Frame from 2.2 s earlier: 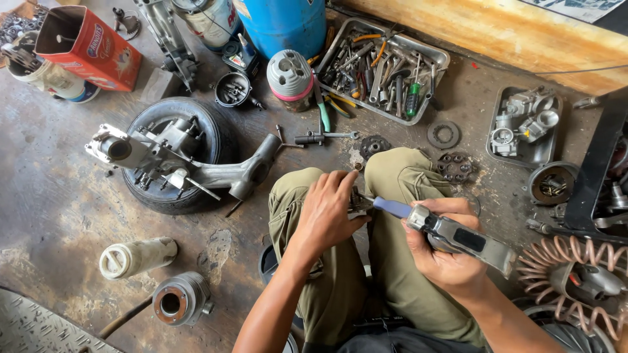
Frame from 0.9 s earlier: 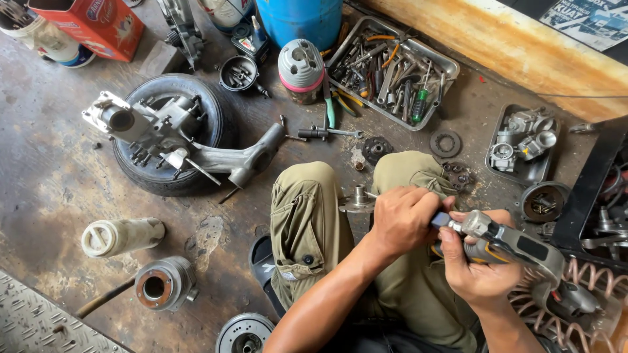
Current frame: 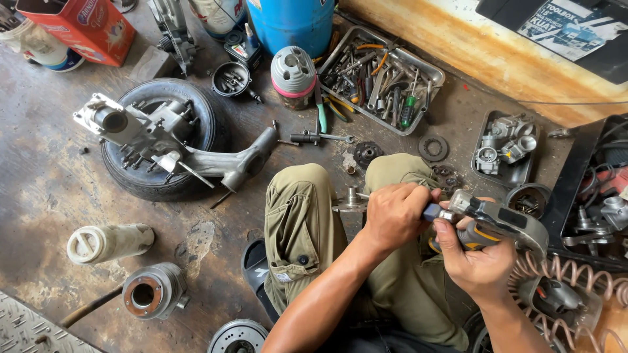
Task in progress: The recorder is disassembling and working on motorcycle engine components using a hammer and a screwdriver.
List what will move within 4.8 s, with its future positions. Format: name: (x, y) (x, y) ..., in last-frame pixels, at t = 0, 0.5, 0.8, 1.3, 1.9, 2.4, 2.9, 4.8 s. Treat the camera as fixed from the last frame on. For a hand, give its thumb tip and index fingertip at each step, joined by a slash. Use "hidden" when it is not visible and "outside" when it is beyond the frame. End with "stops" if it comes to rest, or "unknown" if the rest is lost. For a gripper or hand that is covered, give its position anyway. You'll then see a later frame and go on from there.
claw hammer with grey and yellow handle: (489, 226) (493, 226) (491, 226) (501, 224) (517, 220) (537, 233) (516, 225) (567, 200)
blue-handled screwdriver: (430, 211) (431, 210) (430, 209) (430, 207) (413, 204) (451, 216) (445, 213) (383, 181)
left hand: (439, 193)/(420, 203) (440, 190)/(422, 202) (440, 190)/(420, 202) (438, 186)/(420, 200) (430, 205)/(434, 196) (457, 197)/(442, 206) (452, 194)/(433, 204) (405, 168)/(387, 181)
right hand: (438, 224)/(456, 231) (442, 224)/(463, 226) (441, 222)/(457, 229) (461, 230)/(467, 229) (520, 248)/(526, 243) (491, 245)/(493, 245) (456, 235)/(486, 227) (545, 224)/(532, 210)

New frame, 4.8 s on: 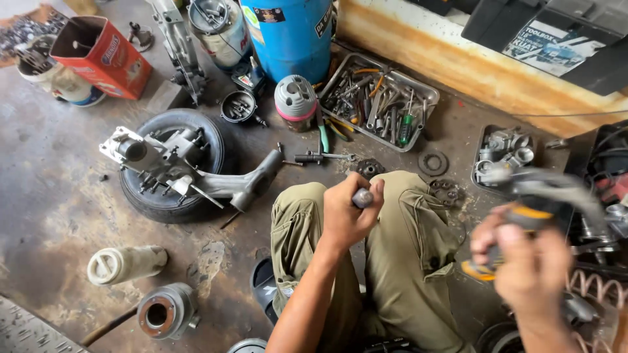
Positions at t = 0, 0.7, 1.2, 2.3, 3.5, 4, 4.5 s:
claw hammer with grey and yellow handle: (530, 208) (436, 195) (431, 198) (487, 200) (453, 207) (446, 208) (444, 208)
blue-handled screwdriver: (362, 198) (352, 184) (357, 186) (372, 198) (365, 189) (367, 190) (370, 190)
left hand: (380, 185)/(366, 198) (373, 180)/(361, 192) (378, 181)/(366, 193) (387, 198)/(375, 204) (384, 186)/(373, 198) (386, 188)/(375, 199) (388, 189)/(374, 200)
right hand: (513, 231)/(502, 219) (438, 230)/(438, 203) (434, 232)/(434, 204) (472, 239)/(489, 219) (452, 249)/(486, 229) (447, 250)/(479, 228) (445, 250)/(477, 226)

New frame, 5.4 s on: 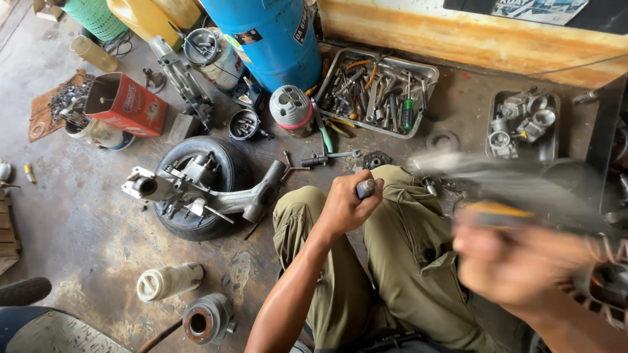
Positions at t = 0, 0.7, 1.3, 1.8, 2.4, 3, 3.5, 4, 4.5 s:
claw hammer with grey and yellow handle: (498, 198) (450, 185) (428, 193) (443, 190) (425, 190) (414, 173) (415, 171) (419, 171) (411, 177)
blue-handled screwdriver: (364, 188) (350, 187) (346, 185) (348, 201) (352, 206) (351, 203) (349, 202) (348, 197) (353, 200)
left hand: (381, 195)/(371, 199) (369, 182)/(357, 195) (366, 181)/(356, 194) (360, 226)/(357, 189) (351, 224)/(356, 199) (355, 220)/(358, 194) (354, 221)/(355, 195) (354, 222)/(356, 195) (362, 225)/(358, 197)
right hand: (474, 230)/(477, 217) (450, 230)/(482, 206) (432, 236)/(459, 212) (446, 235)/(474, 213) (431, 228)/(451, 203) (422, 201)/(432, 183) (421, 200)/(434, 182) (424, 200)/(437, 182) (418, 204)/(431, 186)

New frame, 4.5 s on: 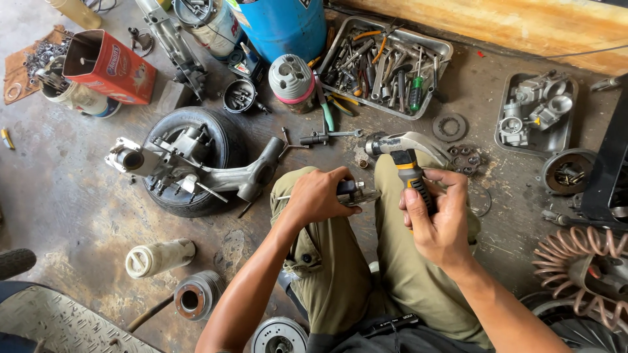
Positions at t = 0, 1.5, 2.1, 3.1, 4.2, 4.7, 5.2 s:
claw hammer with grey and yellow handle: (405, 162) (417, 159) (430, 155) (426, 174) (423, 180) (422, 176) (424, 170)
blue-handled screwdriver: (344, 186) (345, 166) (358, 166) (369, 176) (335, 183) (333, 182) (334, 176)
metal crankshaft half with pin: (360, 196) (326, 203) stops
left hand: (354, 212)/(350, 183) (364, 159)/(358, 176) (376, 164)/(365, 176) (373, 179)/(372, 169) (342, 217)/(345, 172) (340, 219)/(341, 169) (342, 211)/(342, 161)
right hand: (413, 191)/(426, 171) (425, 191)/(438, 171) (436, 190)/(453, 167) (456, 207)/(471, 187) (425, 220)/(445, 195) (424, 214)/(442, 191) (426, 210)/(444, 188)

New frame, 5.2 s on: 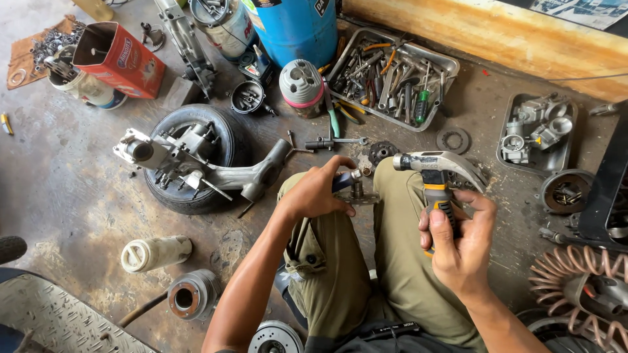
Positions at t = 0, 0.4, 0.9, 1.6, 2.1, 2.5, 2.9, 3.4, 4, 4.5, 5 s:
claw hammer with grey and yellow handle: (435, 179) (439, 178) (467, 183) (471, 185) (466, 186) (463, 185) (458, 186) (462, 194) (504, 250) (493, 250) (495, 253)
blue-handled screwdriver: (341, 181) (304, 158) (395, 206) (422, 218) (421, 219) (420, 217) (418, 219) (418, 218) (432, 227) (429, 220) (425, 216)
left hand: (346, 216)/(350, 167) (325, 158)/(328, 144) (417, 198)/(396, 206) (428, 213)/(423, 206) (432, 205)/(416, 210) (429, 199)/(413, 211) (429, 200)/(410, 213) (429, 202)/(411, 213) (437, 214)/(430, 211) (436, 204)/(423, 210) (434, 198)/(417, 212)
right hand: (434, 219)/(453, 198) (443, 212)/(458, 191) (460, 221)/(485, 199) (448, 224)/(488, 203) (445, 226)/(485, 204) (445, 225)/(482, 203) (441, 226)/(479, 202) (447, 232)/(482, 211) (491, 278)/(519, 255) (485, 279)/(512, 261) (486, 286)/(517, 262)

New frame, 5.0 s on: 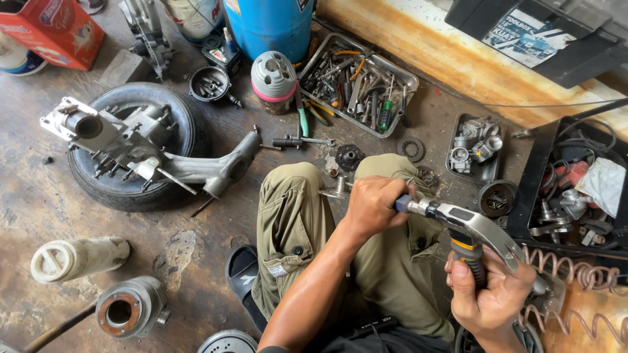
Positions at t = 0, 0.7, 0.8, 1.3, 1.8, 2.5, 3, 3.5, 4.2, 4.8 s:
claw hammer with grey and yellow handle: (465, 235) (597, 238) (577, 239) (465, 230) (467, 232) (542, 246) (520, 210) (468, 193) (525, 198) (529, 202)
blue-handled screwdriver: (402, 203) (394, 206) (409, 204) (403, 210) (405, 208) (395, 202) (423, 216) (410, 209) (428, 199) (430, 205)
metal crankshaft half with pin: (338, 189) (338, 189) (338, 189) (338, 189) (338, 189) (338, 189) (338, 189) (340, 196) (344, 203) (350, 207)
left hand: (410, 186)/(395, 200) (405, 195)/(400, 191) (414, 193)/(401, 197) (410, 192)/(394, 205) (411, 191)/(397, 202) (407, 182)/(397, 194) (424, 212)/(416, 212) (399, 216)/(404, 185) (328, 215)/(343, 185) (336, 220)/(353, 185)
right hand: (458, 266)/(485, 242) (548, 255)/(559, 258) (551, 271)/(531, 276) (455, 260)/(490, 249) (458, 265)/(493, 254) (524, 286)/(543, 271) (493, 253)/(504, 228) (424, 224)/(451, 200) (467, 221)/(500, 199) (470, 226)/(505, 205)

